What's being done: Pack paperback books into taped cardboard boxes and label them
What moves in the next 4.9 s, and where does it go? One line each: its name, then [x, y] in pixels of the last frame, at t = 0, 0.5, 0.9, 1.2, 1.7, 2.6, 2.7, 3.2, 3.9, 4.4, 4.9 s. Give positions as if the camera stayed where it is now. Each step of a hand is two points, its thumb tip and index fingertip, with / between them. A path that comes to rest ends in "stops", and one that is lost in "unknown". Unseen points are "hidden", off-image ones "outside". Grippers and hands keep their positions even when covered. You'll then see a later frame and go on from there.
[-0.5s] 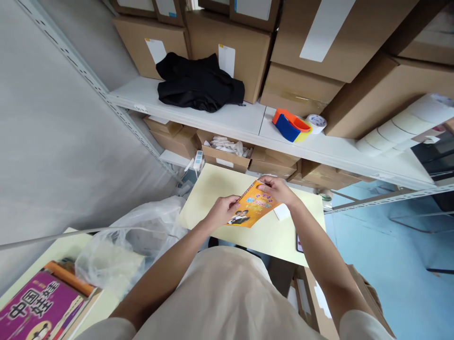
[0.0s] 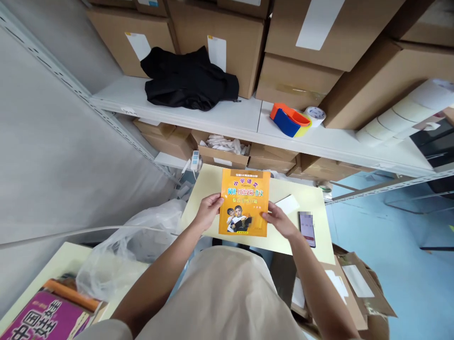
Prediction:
orange paperback book: [244, 202] [233, 198] [217, 184] [213, 182] stops
blue and orange tape dispenser: [290, 120] [290, 120] [290, 120] [290, 120] [290, 120] [288, 123] [290, 121] [284, 201] [274, 225] stops
left hand: [226, 198]/[228, 195] [213, 208]/[214, 204] [199, 191]/[202, 189] [197, 189]/[201, 187] [196, 190]/[201, 187] [295, 128]/[286, 125] [298, 125]/[290, 121] [283, 212]/[276, 202] [270, 233]/[267, 225] [263, 235]/[256, 227] [207, 254]/[206, 245]
right hand: [264, 214]/[259, 204] [247, 210]/[247, 203] [226, 192]/[227, 190] [223, 190]/[223, 187] [224, 192]/[225, 189] [307, 118]/[308, 119] [304, 120]/[307, 118] [291, 216]/[297, 211] [277, 238]/[281, 230] [281, 242]/[287, 226] [240, 229]/[232, 217]

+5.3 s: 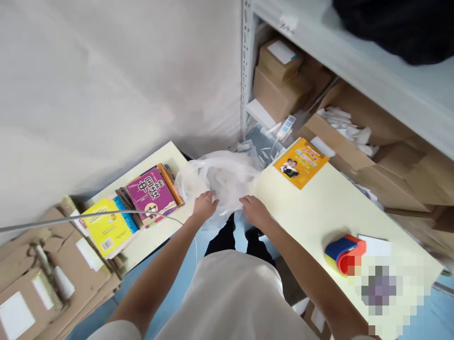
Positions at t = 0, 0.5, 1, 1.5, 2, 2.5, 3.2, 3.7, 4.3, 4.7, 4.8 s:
orange paperback book: [301, 162] [301, 162] [301, 162] [301, 162] [301, 162] [301, 162] [302, 163] [305, 159] [311, 226] [307, 225] [311, 226]
white foam wrapping sheet: hidden [217, 186] [217, 182] [285, 201] [315, 225] [307, 216] [292, 203] stops
left hand: [216, 200]/[216, 193] [208, 181]/[213, 177] [218, 186]/[220, 179] [258, 190]/[258, 178] [285, 192]/[286, 187] [291, 189]/[292, 177] [289, 179]/[286, 166] [291, 158]/[292, 158] [288, 229]/[294, 221] [287, 232]/[295, 217] [286, 232]/[295, 217]
right hand: [246, 206]/[237, 203] [227, 191]/[226, 186] [228, 186]/[230, 177] [335, 207]/[343, 209] unknown

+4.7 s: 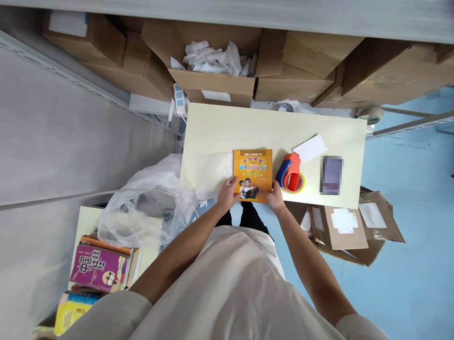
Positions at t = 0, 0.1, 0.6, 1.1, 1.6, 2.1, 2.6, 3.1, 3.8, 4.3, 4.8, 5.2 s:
orange paperback book: [253, 175] [253, 175] [253, 176] [263, 166] [231, 165] [232, 166] [228, 154] [210, 157] [214, 131] [214, 125] [209, 123] [209, 123]
white foam wrapping sheet: [215, 175] [215, 175] [215, 175] [231, 165] [233, 161] [235, 164] [223, 147] [206, 155] [207, 132] [207, 124] [203, 128] [203, 128]
left hand: [239, 194]/[238, 177] [239, 195]/[238, 177] [239, 195]/[237, 177] [258, 175]/[258, 165] [219, 170]/[216, 163] [225, 185]/[220, 170] [222, 163]/[224, 152] unknown

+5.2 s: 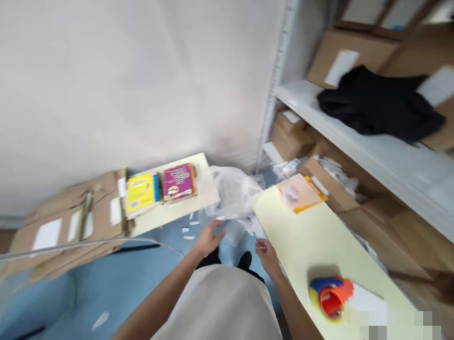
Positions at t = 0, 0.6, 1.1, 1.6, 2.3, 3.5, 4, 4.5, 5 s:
cardboard box with white labels: [105, 210] [105, 210] [105, 210] [97, 217] [25, 216] [43, 226] [10, 225] outside outside
left hand: [224, 233]/[224, 225] [95, 273]/[101, 265] [74, 238]/[51, 238] unknown
right hand: [256, 247]/[255, 242] [133, 246]/[139, 240] [99, 228]/[106, 217] [99, 219]/[107, 214] [26, 215]/[48, 213] [26, 231]/[54, 224] [73, 291]/[50, 274] outside outside

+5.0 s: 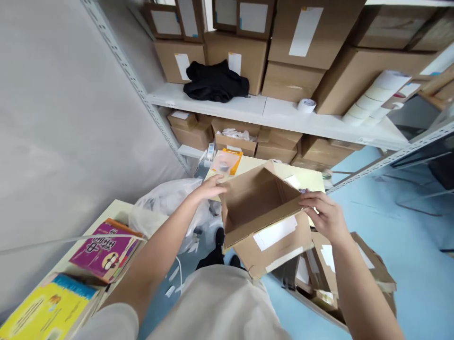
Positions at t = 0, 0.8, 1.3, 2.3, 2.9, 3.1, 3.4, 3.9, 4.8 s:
blue and orange tape dispenser: [304, 192] [304, 192] [304, 192] [304, 192] [304, 192] [304, 192] [304, 192] [304, 192] [284, 181]
cardboard box with white labels: [264, 217] [245, 154] [249, 158] [247, 161] [247, 162] [243, 167] stops
left hand: [227, 189]/[225, 181] [234, 136]/[237, 135] [232, 157]/[230, 144] [225, 172]/[228, 165] [229, 167]/[218, 153] [228, 165]/[215, 152] [226, 163]/[218, 151] [231, 161]/[230, 153] [231, 164]/[227, 152]
right hand: [305, 206]/[298, 205] [268, 171]/[272, 173] [266, 179]/[269, 179] [270, 174]/[266, 173] [273, 145]/[281, 139] unknown

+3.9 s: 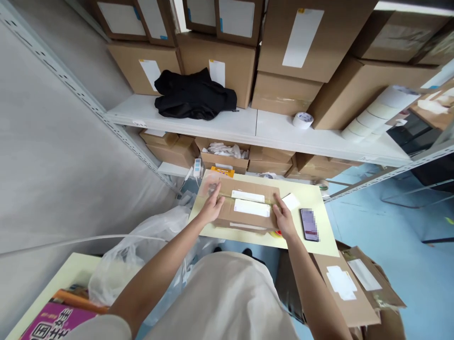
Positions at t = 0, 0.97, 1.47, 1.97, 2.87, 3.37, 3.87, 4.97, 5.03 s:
blue and orange tape dispenser: [277, 232] [280, 218] [281, 213] [299, 201] [264, 195] [262, 200] [271, 203] [279, 200] [285, 198]
cardboard box with white labels: [245, 205] [244, 202] [246, 203] [246, 205] [241, 214] [241, 214] [241, 214] [251, 208] [251, 206]
left hand: [225, 196]/[222, 183] [224, 200]/[218, 183] [243, 224]/[241, 193] [243, 222]/[242, 195] [251, 187]/[248, 188] [250, 190]/[246, 191] [207, 192]/[203, 195] [231, 227]/[232, 189] [231, 226]/[232, 189]
right hand: [275, 204]/[276, 194] [270, 207]/[272, 196] [278, 222]/[279, 222] [310, 205]/[303, 209] [275, 185]/[280, 197] [274, 189]/[284, 199] [276, 190]/[288, 201] [279, 187]/[292, 200] [286, 188]/[300, 200]

